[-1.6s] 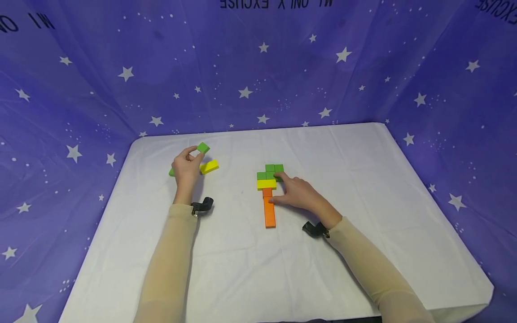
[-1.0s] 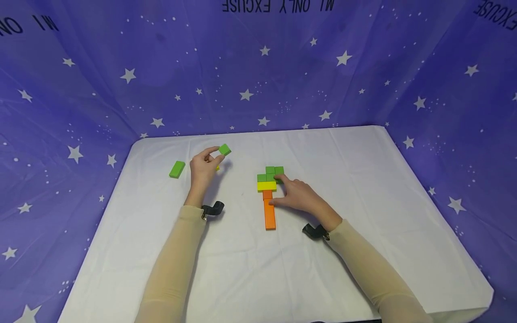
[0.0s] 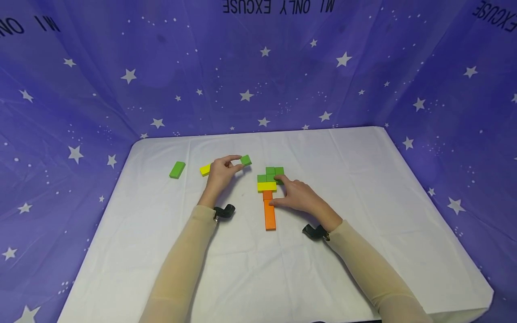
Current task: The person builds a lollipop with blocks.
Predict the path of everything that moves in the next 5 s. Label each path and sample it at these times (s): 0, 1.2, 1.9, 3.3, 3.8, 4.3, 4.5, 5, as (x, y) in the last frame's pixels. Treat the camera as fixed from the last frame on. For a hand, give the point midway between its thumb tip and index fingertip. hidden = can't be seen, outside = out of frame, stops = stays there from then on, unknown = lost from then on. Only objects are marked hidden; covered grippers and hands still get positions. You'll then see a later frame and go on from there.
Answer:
green cube block: (246, 161) (259, 169) stops
left hand: (241, 162) (254, 169) (255, 170) (257, 169) (254, 165) (238, 153) (221, 148) (188, 150)

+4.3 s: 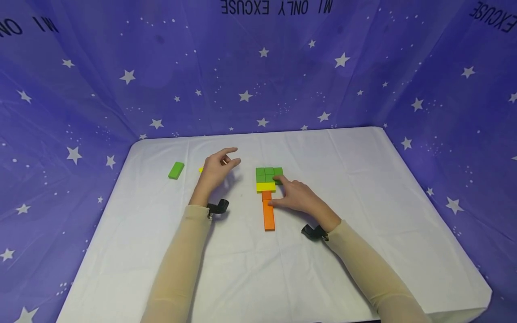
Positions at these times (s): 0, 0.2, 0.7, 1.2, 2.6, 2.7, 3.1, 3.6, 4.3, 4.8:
green rectangular block: (176, 170) (176, 170) (176, 170) (176, 170) (181, 171) (180, 169) (185, 160) (202, 156) (233, 163) (246, 169)
left hand: (237, 154) (220, 148) (187, 150) (167, 158) (175, 172) (175, 170) (181, 161) (198, 156) (231, 163) (244, 171)

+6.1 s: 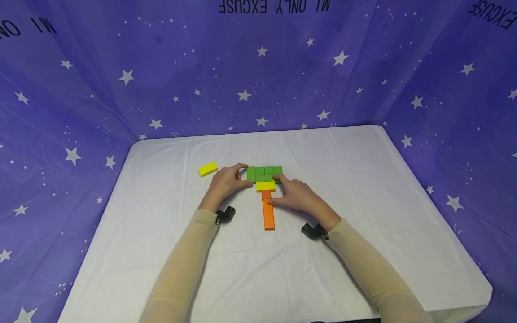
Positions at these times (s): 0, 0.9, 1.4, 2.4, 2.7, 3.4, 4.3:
yellow rectangular block: (208, 169) (208, 169) (208, 169) (208, 168) (208, 168) (214, 161) (252, 158)
left hand: (249, 176) (243, 167) (215, 157) (201, 170) (200, 172) (207, 162) (245, 159)

